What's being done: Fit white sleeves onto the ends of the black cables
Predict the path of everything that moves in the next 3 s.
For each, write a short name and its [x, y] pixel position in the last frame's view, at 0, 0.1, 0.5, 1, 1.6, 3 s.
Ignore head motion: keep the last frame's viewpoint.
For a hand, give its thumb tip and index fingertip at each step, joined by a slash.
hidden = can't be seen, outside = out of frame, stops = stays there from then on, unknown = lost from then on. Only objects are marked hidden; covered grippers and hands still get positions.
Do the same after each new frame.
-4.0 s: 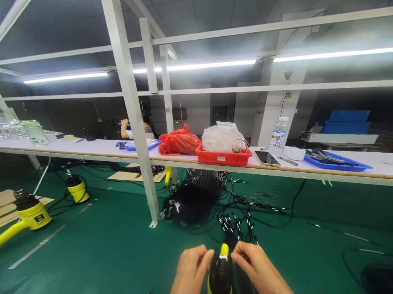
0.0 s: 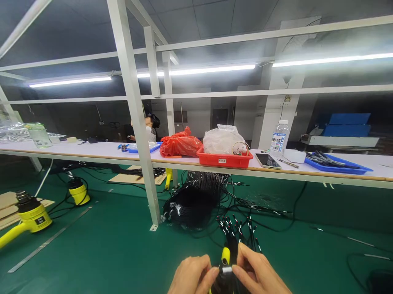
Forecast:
black cable with white sleeve: [227, 270] [225, 268] [225, 261] stops
right hand: [230, 265]/[241, 275] [230, 262]/[240, 274] [231, 256]/[238, 268] [232, 257]/[238, 266] stops

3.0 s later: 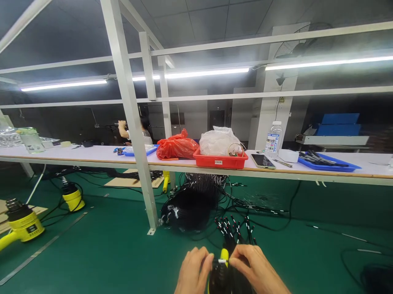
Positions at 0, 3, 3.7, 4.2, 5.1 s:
black cable with white sleeve: hidden [227, 278] [224, 261] stops
left hand: [210, 258]/[211, 264] [221, 281]/[210, 287] [211, 258]/[208, 275] [211, 261]/[211, 271] [210, 258]/[207, 278]

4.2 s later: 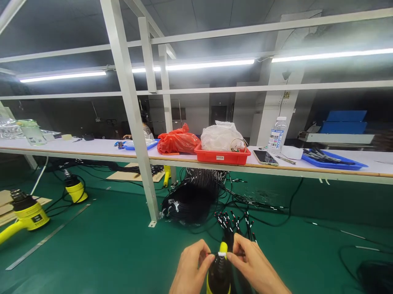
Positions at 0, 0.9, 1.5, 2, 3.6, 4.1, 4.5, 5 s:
black cable with white sleeve: hidden hidden hidden hidden hidden outside [226, 273] [223, 256]
right hand: [230, 252]/[237, 260] [230, 251]/[233, 262] [233, 249]/[234, 261] [231, 248]/[236, 267] [258, 262]/[254, 256] unknown

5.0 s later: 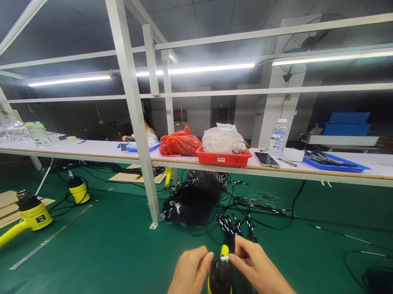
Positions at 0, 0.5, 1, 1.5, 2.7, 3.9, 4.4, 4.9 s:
black cable with white sleeve: hidden hidden hidden hidden hidden hidden outside [225, 282]
left hand: [209, 256]/[206, 272] [210, 255]/[209, 266] [209, 253]/[208, 266] [210, 252]/[209, 262] [195, 265]/[199, 255] unknown
right hand: [231, 254]/[240, 264] [232, 253]/[239, 261] [234, 250]/[236, 263] [234, 249]/[236, 262] [249, 242]/[249, 234] unknown

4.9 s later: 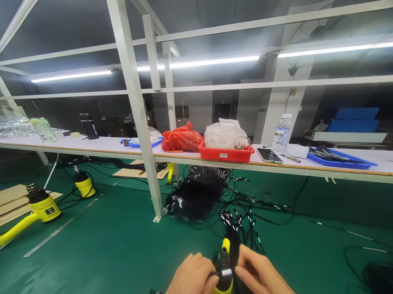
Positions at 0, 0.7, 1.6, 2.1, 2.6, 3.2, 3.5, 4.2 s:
black cable with white sleeve: [226, 273] [226, 249] [226, 249] [225, 247] [224, 248] [224, 250] [224, 249] [224, 252]
left hand: [219, 274]/[211, 281] [212, 248]/[210, 261] [212, 246]/[211, 255] [213, 249]/[213, 257] [211, 249]/[212, 252] [210, 250]/[213, 250] [211, 246]/[211, 253] [211, 247]/[212, 256]
right hand: [233, 269]/[243, 281] [231, 245]/[239, 253] [234, 246]/[235, 255] [234, 246]/[234, 253] [235, 247]/[234, 257] [235, 246]/[237, 261] [233, 245]/[236, 259] [233, 244]/[241, 268]

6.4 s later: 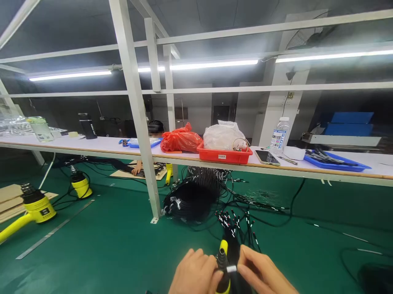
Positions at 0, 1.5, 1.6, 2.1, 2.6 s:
black cable with white sleeve: [231, 269] [222, 249] stops
left hand: [223, 269]/[212, 277] [210, 248]/[210, 260] [209, 248]/[209, 262] [211, 250]/[211, 257] [209, 249]/[210, 253]
right hand: [236, 265]/[245, 279] [233, 248]/[232, 258] [232, 249]/[232, 259] [235, 249]/[233, 254] [233, 250]/[235, 261]

